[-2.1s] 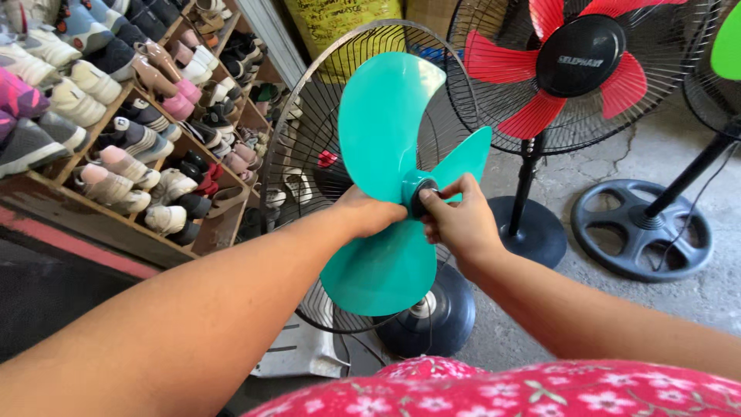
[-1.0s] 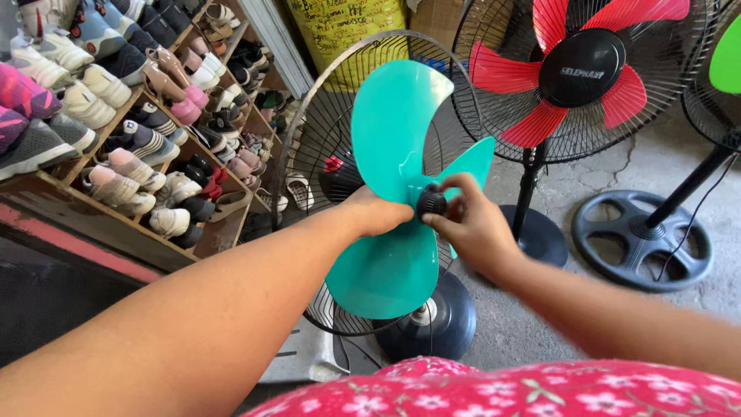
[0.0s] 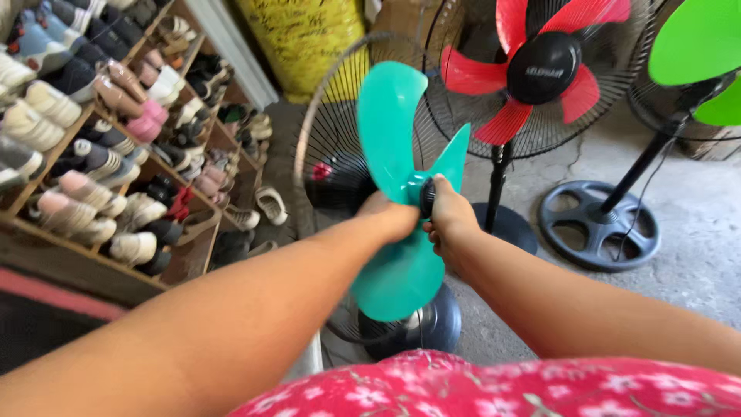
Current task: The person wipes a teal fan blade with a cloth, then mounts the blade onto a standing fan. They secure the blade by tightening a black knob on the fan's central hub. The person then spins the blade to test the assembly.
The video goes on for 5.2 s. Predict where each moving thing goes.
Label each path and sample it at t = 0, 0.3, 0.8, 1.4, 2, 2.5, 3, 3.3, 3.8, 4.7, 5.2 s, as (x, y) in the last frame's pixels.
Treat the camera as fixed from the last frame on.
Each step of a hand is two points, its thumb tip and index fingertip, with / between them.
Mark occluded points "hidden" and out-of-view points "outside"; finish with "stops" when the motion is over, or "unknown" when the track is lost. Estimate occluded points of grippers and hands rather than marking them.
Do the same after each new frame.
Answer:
black ribbed knob: (427, 198) (436, 182) (440, 196) (442, 200) (441, 203) (443, 210) (441, 209) (436, 209) (433, 207) (429, 204) (427, 202)
teal fan blade: (409, 191) (419, 181) (418, 188) (422, 189) (419, 192) (422, 198) (419, 198) (415, 198) (414, 195) stops
black standing fan with open rear grille: (365, 189) (375, 182) (377, 187) (379, 187) (378, 190) (380, 192) (378, 189) (375, 190) (374, 188) (371, 187) (367, 187)
left hand: (416, 207)/(415, 204) (428, 208)/(427, 207) (422, 215)/(421, 213) (423, 216)/(423, 217) (423, 219)/(421, 220) (425, 221)/(425, 223) (418, 218)/(417, 219) (416, 219)/(415, 220) (415, 219)/(414, 220) (412, 214)/(410, 216) (410, 216)/(410, 218)
right hand: (441, 179)/(430, 214) (444, 170)/(447, 196) (431, 206)/(455, 197) (440, 219)/(451, 191) (435, 217)/(454, 200) (439, 218)/(457, 210) (449, 229)/(444, 206) (443, 228)/(446, 199) (436, 223)/(443, 196) (434, 194)/(451, 211) (439, 183)/(435, 221)

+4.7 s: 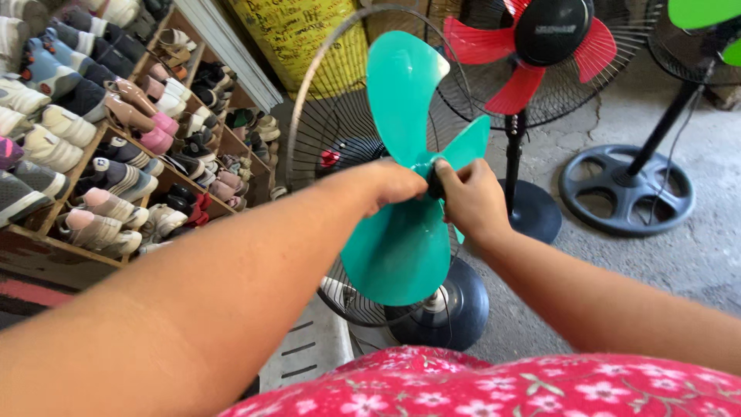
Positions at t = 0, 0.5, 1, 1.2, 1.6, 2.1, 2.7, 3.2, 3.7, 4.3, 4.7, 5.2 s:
left hand: (420, 191)/(418, 194) (418, 193)/(418, 196) (417, 192)/(420, 193) (416, 192)/(415, 195) (420, 193)/(428, 189) (417, 198)/(418, 199) (419, 195)/(418, 184) (426, 194)/(426, 182) (423, 194)/(426, 190) (425, 193)/(428, 192) (423, 200)/(426, 184) (413, 209)/(418, 208)
right hand: (442, 168)/(460, 185) (446, 157)/(444, 197) (431, 172)/(451, 184) (431, 173)/(450, 182) (436, 168)/(450, 175) (431, 192)/(452, 180) (444, 159)/(459, 189) (434, 160)/(447, 184) (441, 190)/(465, 174) (433, 171)/(450, 188) (433, 174)/(452, 169) (440, 169)/(434, 194)

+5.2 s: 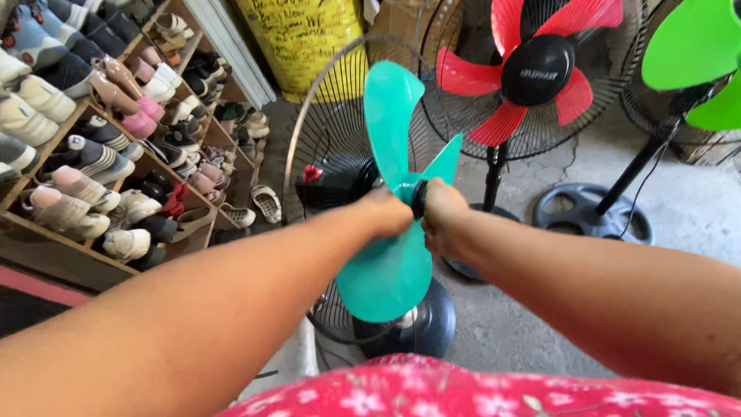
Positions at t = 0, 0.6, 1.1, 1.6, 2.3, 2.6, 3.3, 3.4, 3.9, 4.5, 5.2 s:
black standing fan with open rear grille: (360, 185) (364, 179) (368, 175) (374, 174) (375, 178) (380, 179) (378, 181) stops
left hand: (401, 222)/(406, 220) (407, 208)/(413, 206) (413, 201)/(409, 194) (423, 194)/(412, 186) (425, 212)/(409, 189) (421, 218)/(406, 189) (413, 223)/(409, 196) stops
right hand: (430, 184)/(423, 208) (428, 182)/(435, 189) (436, 170)/(452, 187) (438, 175)/(430, 161) (441, 185)/(429, 165) (443, 191)/(436, 169) (427, 209)/(436, 190) (434, 216)/(429, 195) (421, 195)/(441, 195) (424, 214)/(432, 187) (428, 194)/(444, 200)

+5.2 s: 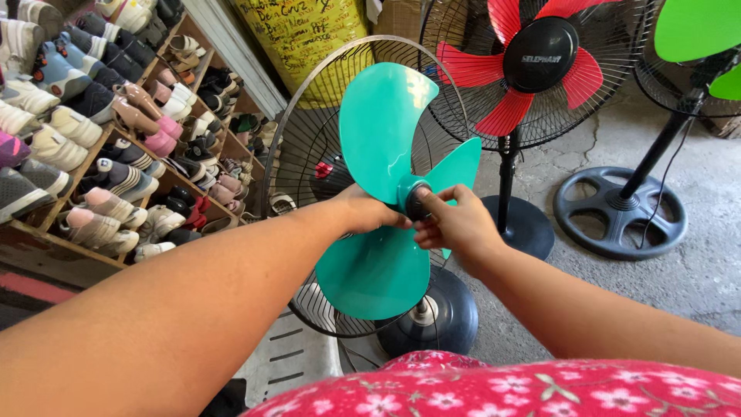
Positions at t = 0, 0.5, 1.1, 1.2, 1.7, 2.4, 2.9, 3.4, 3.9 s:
black ribbed knob: (419, 200) (418, 203) (415, 204) (417, 204) (416, 201) (413, 201) (418, 205) (449, 198) (483, 193)
left hand: (409, 227)/(407, 201) (406, 228)/(406, 201) (405, 230)/(405, 200) (406, 230)/(404, 201) (407, 228)/(406, 191) (409, 228)/(411, 200) (404, 224)/(401, 207) (396, 234)/(395, 211) (386, 230)/(372, 200)
right hand: (419, 196)/(436, 201) (415, 217)/(425, 192) (410, 215)/(429, 202) (411, 219)/(429, 201) (411, 205)/(429, 197) (418, 200)/(428, 203) (427, 227)/(422, 209) (466, 200)/(455, 191) (505, 198)/(485, 196)

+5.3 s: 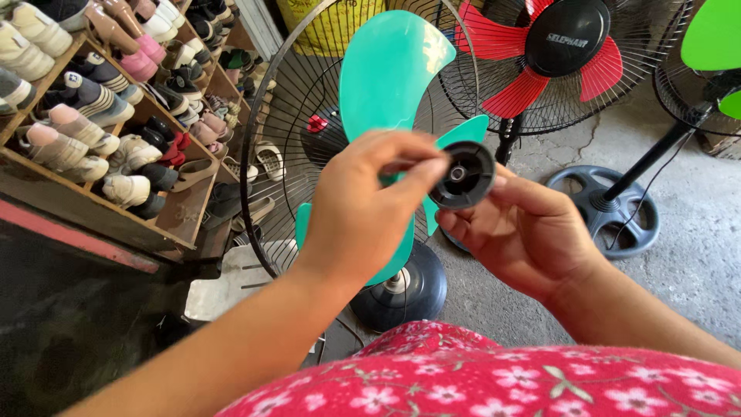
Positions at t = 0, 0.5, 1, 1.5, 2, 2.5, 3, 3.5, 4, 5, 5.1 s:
black ribbed knob: (461, 175) (435, 177) (417, 166) (410, 170) (413, 178) (415, 175) (419, 173) (414, 170) (413, 165) stops
teal fan blade: (399, 122) (397, 165) (398, 157) (396, 162) (397, 170) (400, 166) (407, 164) (404, 159) (406, 154) (391, 158) (392, 157)
black standing fan with open rear grille: (347, 141) (348, 150) (346, 140) (351, 144) (360, 152) (371, 144) (375, 143) (374, 142) (379, 137) (359, 146) (360, 145)
left hand: (434, 166)/(432, 154) (384, 161)/(334, 116) (407, 166)/(384, 167) (378, 168)/(380, 168) (377, 172)/(378, 184) (375, 170)/(377, 182) (392, 176)/(382, 164) (411, 165)/(394, 150) (410, 158)/(395, 147) (386, 184)/(383, 167) (391, 181)/(384, 164)
right hand: (497, 176)/(467, 165) (448, 179)/(447, 169) (420, 168)/(432, 159) (405, 182)/(414, 158) (407, 176)/(427, 180) (414, 175)/(429, 170) (455, 167)/(471, 151) (427, 162)/(423, 146) (428, 155)/(426, 139) (414, 187)/(421, 167) (411, 176)/(423, 155)

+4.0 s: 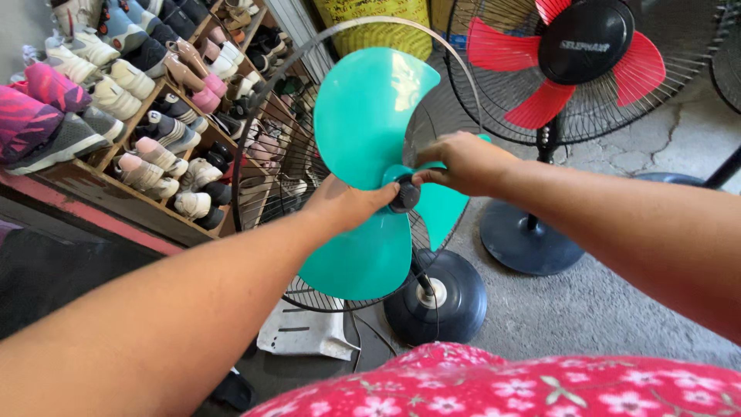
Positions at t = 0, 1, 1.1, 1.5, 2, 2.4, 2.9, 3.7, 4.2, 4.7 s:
left hand: (397, 188)/(387, 177) (383, 211)/(383, 194) (386, 209)/(383, 191) (390, 211)/(387, 192) (396, 200)/(393, 193) (395, 202)/(380, 184) (392, 209)/(378, 192) (395, 203)/(383, 186) (390, 202)/(380, 187) (386, 198)/(375, 184)
right hand: (417, 184)/(417, 168) (403, 216)/(407, 196) (398, 206)/(409, 185) (402, 189)/(425, 186) (412, 177)/(411, 218) (405, 179)/(419, 201) (411, 200)/(428, 218) (415, 178)/(414, 212) (404, 195)/(425, 198) (422, 185)/(415, 212)

